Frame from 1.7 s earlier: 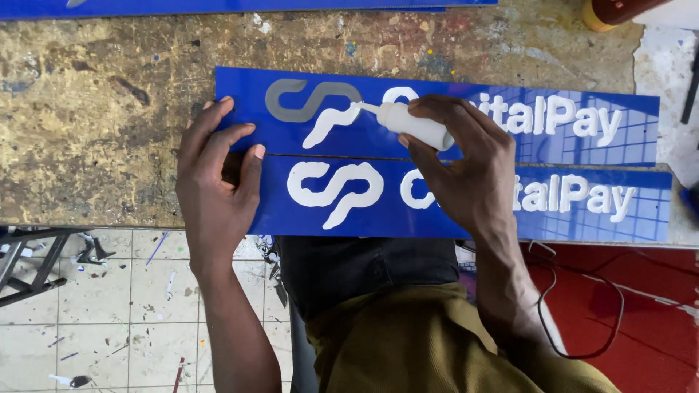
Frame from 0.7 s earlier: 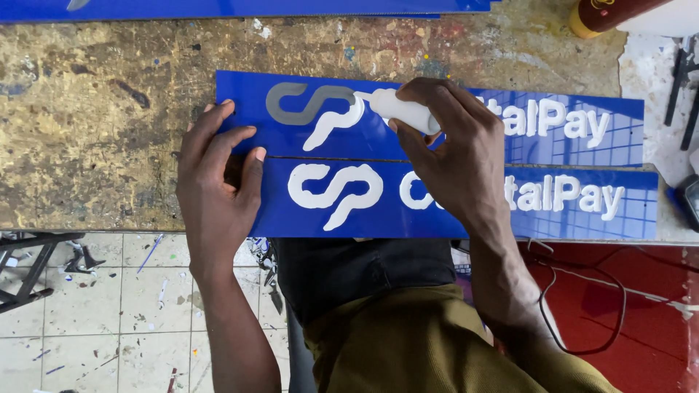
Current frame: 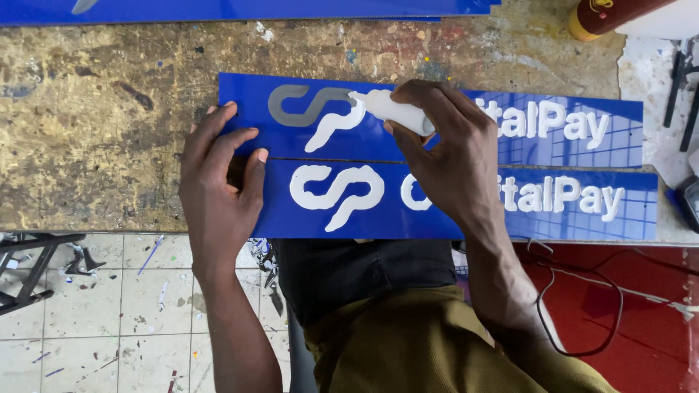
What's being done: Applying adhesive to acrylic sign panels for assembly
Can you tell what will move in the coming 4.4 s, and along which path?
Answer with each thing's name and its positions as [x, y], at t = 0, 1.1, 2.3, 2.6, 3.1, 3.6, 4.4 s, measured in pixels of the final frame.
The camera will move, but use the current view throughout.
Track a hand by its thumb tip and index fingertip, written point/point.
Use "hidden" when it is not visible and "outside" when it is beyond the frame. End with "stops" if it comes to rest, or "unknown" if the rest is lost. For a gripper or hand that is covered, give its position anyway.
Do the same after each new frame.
white squeeze bottle of adhesive: [398, 111] [402, 120] [375, 112] [397, 114] [370, 109] [366, 109] [392, 116]
right hand: [388, 121]/[395, 100] [391, 132]/[399, 108] [365, 123]/[372, 103] [391, 125]/[397, 104] [362, 119]/[366, 100] [360, 120]/[362, 101] [384, 127]/[390, 108]

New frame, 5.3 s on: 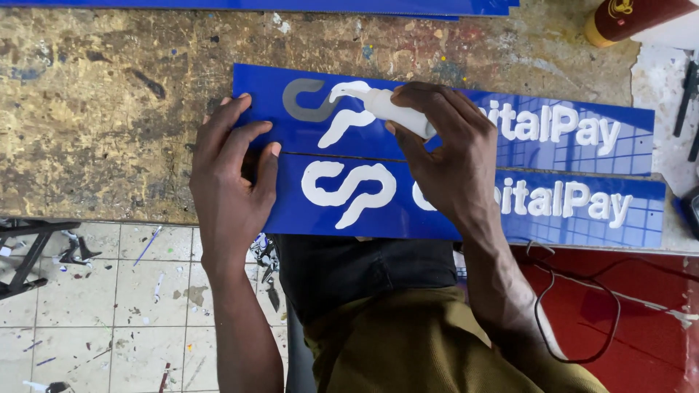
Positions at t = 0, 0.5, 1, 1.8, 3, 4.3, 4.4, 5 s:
white squeeze bottle of adhesive: [398, 111] [391, 112] [380, 124] [381, 114] [377, 119] [369, 132] [357, 134] [340, 127]
right hand: [387, 120]/[394, 103] [379, 122]/[387, 104] [371, 137]/[376, 117] [371, 126]/[377, 112] [367, 130]/[375, 116] [361, 144]/[366, 128] [349, 145]/[354, 130] [333, 139]/[334, 119]

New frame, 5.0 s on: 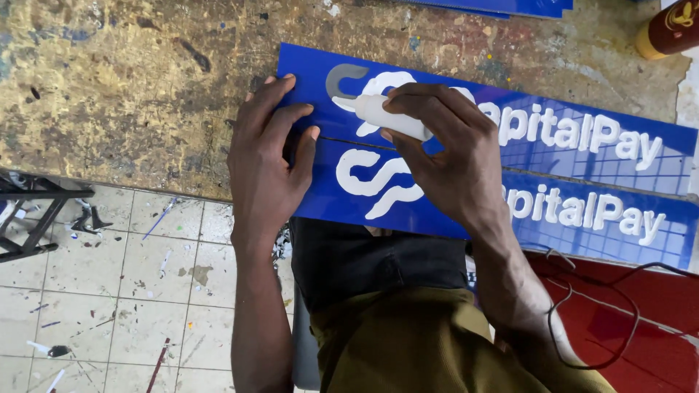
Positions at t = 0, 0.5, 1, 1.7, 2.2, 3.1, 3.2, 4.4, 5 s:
white squeeze bottle of adhesive: [390, 116] [395, 112] [392, 110] [393, 114] [388, 109] [409, 87] [401, 87] [411, 78] [418, 85]
right hand: [381, 128]/[385, 107] [386, 123]/[392, 103] [385, 121]/[388, 101] [383, 126]/[388, 104] [381, 121]/[380, 99] [399, 91]/[405, 78] [387, 95]/[394, 81] [400, 87]/[406, 67] [406, 95]/[412, 78]

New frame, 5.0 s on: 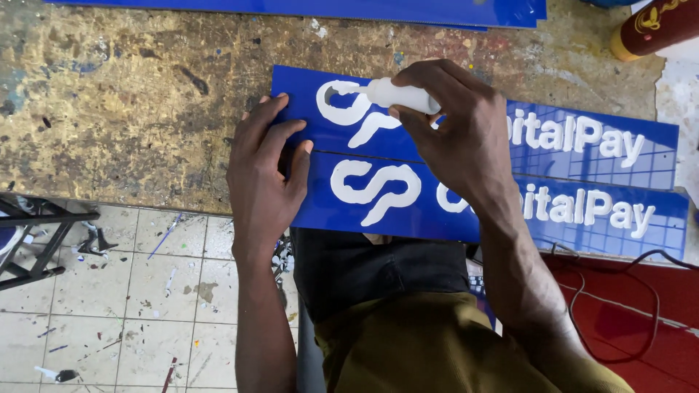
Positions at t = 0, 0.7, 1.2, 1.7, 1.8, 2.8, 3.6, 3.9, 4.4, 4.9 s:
white squeeze bottle of adhesive: [401, 96] [378, 97] [376, 102] [384, 100] [386, 101] [401, 93] [606, 114] [652, 132] outside outside
left hand: [305, 140]/[304, 125] [305, 141]/[304, 124] [305, 140]/[303, 123] [307, 141]/[304, 125] [307, 140]/[304, 124] [307, 141]/[304, 123] [317, 140]/[312, 121] [306, 135]/[301, 116] [300, 180]/[297, 169] [325, 193]/[322, 186]
right hand: [391, 106]/[395, 90] [365, 107]/[372, 86] [363, 114]/[368, 92] [367, 108]/[376, 93] [376, 110]/[380, 92] [387, 107]/[406, 81] [598, 139]/[626, 117] [636, 153]/[664, 132] outside [685, 191]/outside

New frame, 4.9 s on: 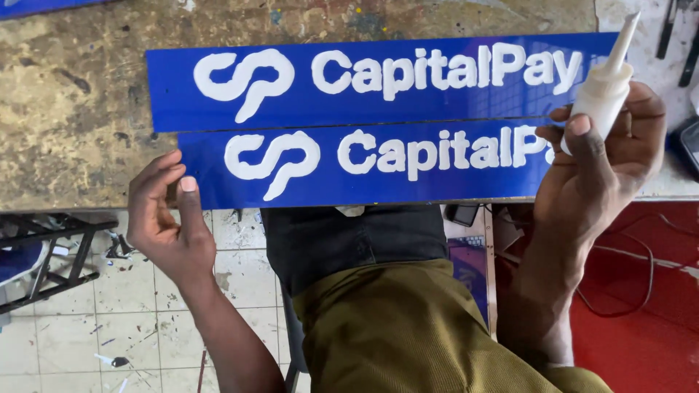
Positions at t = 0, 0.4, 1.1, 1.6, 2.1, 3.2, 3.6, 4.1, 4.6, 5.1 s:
white squeeze bottle of adhesive: [597, 100] [621, 113] [684, 123] outside [681, 100] outside outside outside [532, 16] [563, 50]
blue sign panel with white lettering: [384, 81] [384, 81] [384, 81] [380, 97] [407, 92] [430, 88] stops
blue sign panel with white lettering: [406, 162] [406, 162] [406, 162] [416, 170] [411, 169] [428, 172] stops
blue sign panel with grey lettering: [38, 5] [38, 5] [38, 5] [38, 5] [38, 5] [38, 5] [38, 5] outside outside outside
left hand: [185, 176]/[183, 169] [193, 169]/[192, 164] [222, 161]/[216, 151] [205, 123]/[164, 99] [194, 130]/[175, 109] [304, 66]/[293, 10] outside outside outside [302, 38]/[294, 19]
right hand: [576, 114]/[620, 92] [599, 129]/[640, 112] [659, 134]/outside outside [676, 106]/outside outside outside outside [506, 27]/outside [538, 56]/[548, 23]

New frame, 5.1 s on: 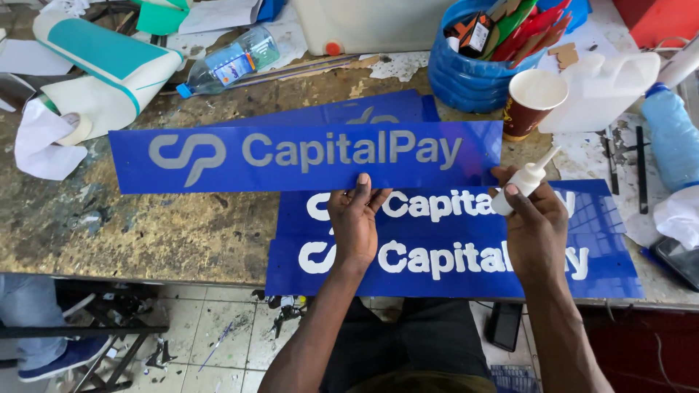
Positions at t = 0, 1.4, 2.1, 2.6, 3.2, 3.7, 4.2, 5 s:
white squeeze bottle of adhesive: [521, 184] [532, 193] [603, 179] [642, 168] [645, 182] [621, 180] [618, 172] [610, 155]
blue sign panel with grey lettering: [311, 156] [330, 170] [394, 162] [437, 151] [434, 153] [433, 153] [434, 155] [423, 161]
left hand: [364, 180]/[360, 171] [387, 190]/[389, 217] [297, 169]/[302, 168] [286, 188]/[284, 181] [306, 164]/[286, 145] [296, 171]/[285, 154] [296, 177]/[284, 159] [292, 199]/[287, 190]
right hand: [506, 188]/[509, 171] [521, 195]/[519, 184] [585, 176]/[593, 166] [618, 166]/[630, 157] [623, 181]/[634, 174] [599, 183]/[611, 176] [594, 177]/[608, 163] [595, 156]/[608, 166]

